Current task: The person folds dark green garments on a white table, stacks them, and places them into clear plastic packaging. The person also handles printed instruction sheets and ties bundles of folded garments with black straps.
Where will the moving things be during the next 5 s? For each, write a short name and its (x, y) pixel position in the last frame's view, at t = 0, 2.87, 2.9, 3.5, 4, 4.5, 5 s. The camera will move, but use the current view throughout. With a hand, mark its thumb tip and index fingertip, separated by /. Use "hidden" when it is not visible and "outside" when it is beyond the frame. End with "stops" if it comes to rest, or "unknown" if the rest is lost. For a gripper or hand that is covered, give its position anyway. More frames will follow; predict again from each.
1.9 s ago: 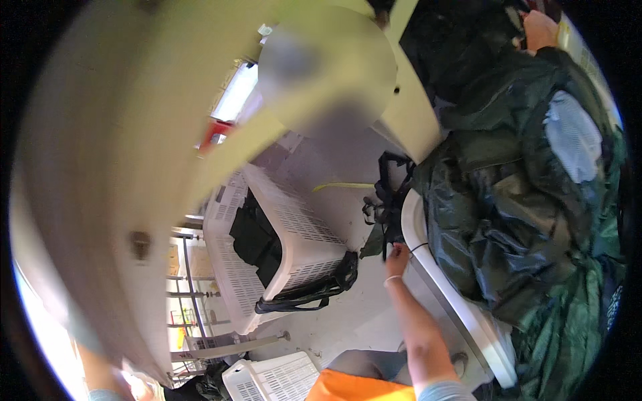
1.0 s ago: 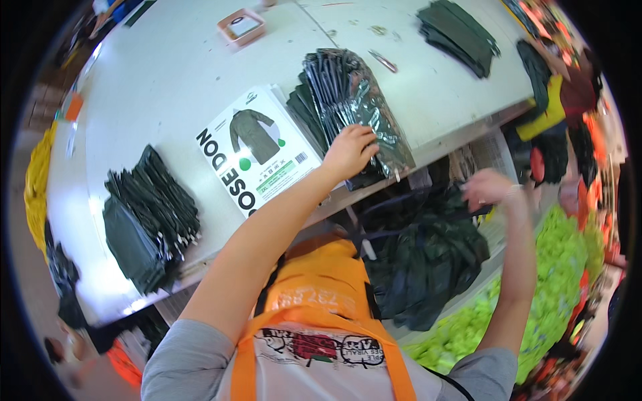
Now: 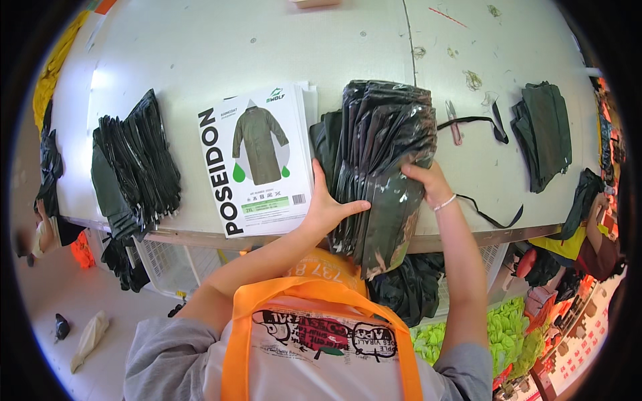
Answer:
black fabric strap: (466, 120) (388, 192) (388, 198) (406, 181) (398, 171) (386, 182) (397, 187)
bundle of shiny green pouches: (379, 170) (387, 191) stops
left hand: (364, 205)/(319, 161) (416, 158)/(416, 165) (413, 158)/(414, 167) (394, 189)/(380, 193) (394, 190)/(378, 187) (359, 100)/(371, 126) (361, 98)/(372, 124)
right hand: (404, 170)/(400, 157) (389, 193)/(398, 186) (390, 194)/(397, 187) (429, 167)/(410, 178) (399, 191)/(402, 179) (439, 201)/(440, 194) (427, 203)/(431, 203)

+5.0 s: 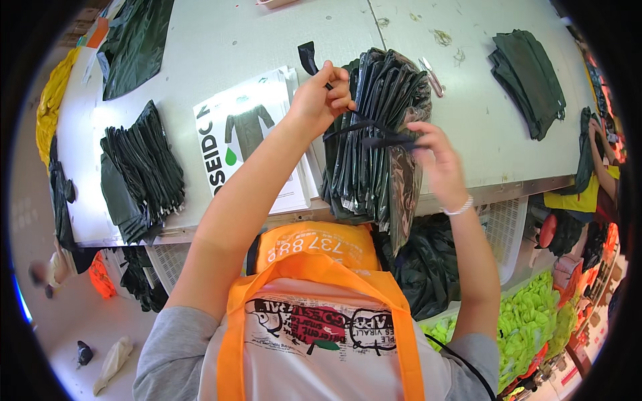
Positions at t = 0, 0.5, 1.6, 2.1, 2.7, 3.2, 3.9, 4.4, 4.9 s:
black fabric strap: (381, 135) (381, 139) (377, 124) (378, 139) (383, 140) (367, 131) outside outside outside
bundle of shiny green pouches: (377, 140) (377, 140) (377, 140) (377, 140) (377, 140) (378, 137) outside outside outside
left hand: (330, 62)/(344, 81) (372, 115)/(366, 109) (385, 52)/(385, 54) (376, 144)/(372, 140) (371, 142)/(371, 138) (366, 152)/(350, 131) outside outside outside
right hand: (416, 146)/(421, 145) (463, 128)/(458, 131) (376, 131)/(378, 141) (383, 147)/(379, 130) (396, 148)/(399, 142) (413, 173)/(421, 154) outside outside outside

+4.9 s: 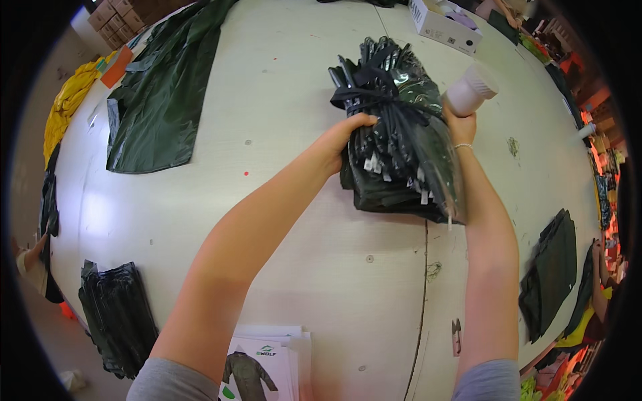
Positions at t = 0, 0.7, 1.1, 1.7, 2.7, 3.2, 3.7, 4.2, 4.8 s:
black fabric strap: (386, 100) (413, 97) stops
bundle of shiny green pouches: (396, 130) (407, 205) stops
pale pink tumbler: (469, 91) (501, 233) (495, 241) stops
stack of flat dark green pouches: (115, 316) (115, 316) (115, 316) (115, 316) (119, 327) (124, 325) (132, 321) (139, 310) (139, 310)
left hand: (369, 119)/(377, 126) (169, 284)/(175, 269) (207, 373)/(199, 358) (185, 391)/(154, 374) (119, 342)/(102, 324) (99, 315)/(108, 308) (107, 303)/(120, 301) (89, 309)/(82, 292) (216, 368)/(231, 365)
right hand: (438, 100)/(461, 106) (483, 225)/(497, 212) (468, 244)/(488, 233) (344, 375)/(363, 354) (141, 340)/(122, 316) (143, 343)/(163, 314) (143, 330)/(168, 307) (293, 377)/(328, 370) (297, 372)/(315, 364)

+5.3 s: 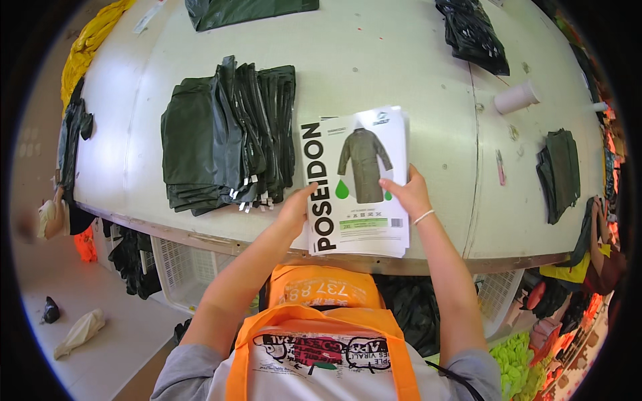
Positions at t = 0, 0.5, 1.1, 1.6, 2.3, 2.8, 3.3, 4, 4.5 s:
stack of printed Poseidon sheets: (356, 182) (298, 201) (249, 211) (327, 195) (392, 150) (379, 146) (424, 100) (401, 141) (402, 146)
left hand: (310, 183)/(316, 189) (282, 207)/(301, 206) (278, 182)/(300, 190) (298, 166)/(327, 168) (348, 177)/(334, 144) (355, 160)/(344, 163) (383, 148)/(358, 131) (368, 156)/(374, 151) (271, 139)/(238, 119)
right hand: (380, 182)/(391, 171) (333, 257)/(349, 224) (378, 254)/(386, 230) (371, 315)/(406, 259) (405, 188)/(422, 159) (409, 167)/(417, 159) (442, 159)/(454, 150) (457, 168)/(446, 162) (444, 170)/(449, 176)

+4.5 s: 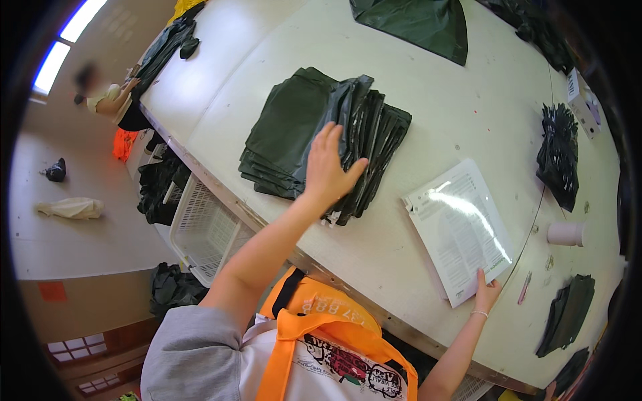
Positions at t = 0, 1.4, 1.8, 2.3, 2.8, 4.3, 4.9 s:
flat dark green pouch: (306, 130) (306, 130) (297, 95) (279, 123) (234, 128) (234, 156) (237, 159)
printed instruction sheet: hidden (476, 231) (478, 241) (465, 225) (323, 206) (267, 191) (256, 202)
left hand: (369, 169)/(351, 135) (330, 133)/(331, 102) (309, 161)/(314, 143) (311, 153)/(315, 139) (265, 125)/(267, 122) (257, 197)/(263, 175) (259, 209)/(270, 175)
right hand: (481, 269)/(482, 275) (480, 258)/(490, 263) (499, 285)/(503, 293) (473, 297)/(474, 282) (363, 241)/(368, 232) (273, 194)/(275, 192) (257, 221)/(263, 219)

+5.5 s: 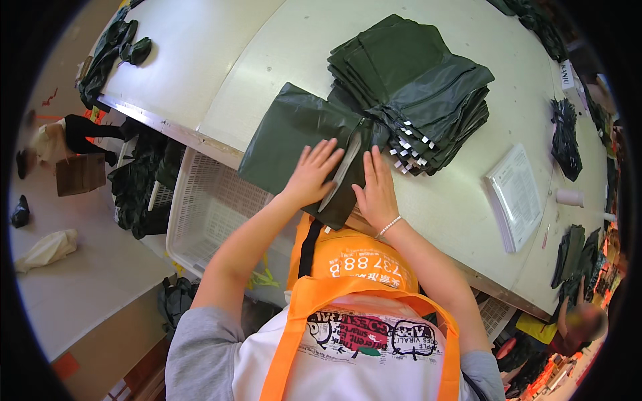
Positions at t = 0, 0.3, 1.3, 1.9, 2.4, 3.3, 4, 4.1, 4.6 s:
stack of flat dark green pouches: (411, 92) (411, 92) (452, 88) (474, 94) stops
flat dark green pouch: (306, 150) (295, 152) (276, 118) stops
printed instruction sheet: (343, 168) (324, 163) hidden hidden hidden hidden hidden hidden hidden
flat dark green pouch: hidden hidden (444, 73) (447, 81) (445, 82) (433, 68) (426, 88) (419, 110) (339, 154)
printed instruction sheet: hidden hidden hidden (501, 201) (509, 195) (489, 177) (452, 173) (437, 185) (383, 201)
left hand: (335, 187)/(344, 155) (308, 183)/(315, 158) (409, 118)/(379, 104) (465, 145)/(459, 114) (453, 140)/(452, 124) (439, 97)/(437, 97) (441, 129)/(437, 127) (432, 154)/(430, 152) (366, 191)/(363, 190)
right hand: (355, 185)/(365, 154) (345, 175)/(349, 160) (465, 133)/(481, 143) (520, 237)/(517, 243) (526, 230)/(525, 238) (545, 206)/(538, 199) (473, 194)/(471, 179) (451, 192)/(450, 175) (385, 208)/(381, 193)

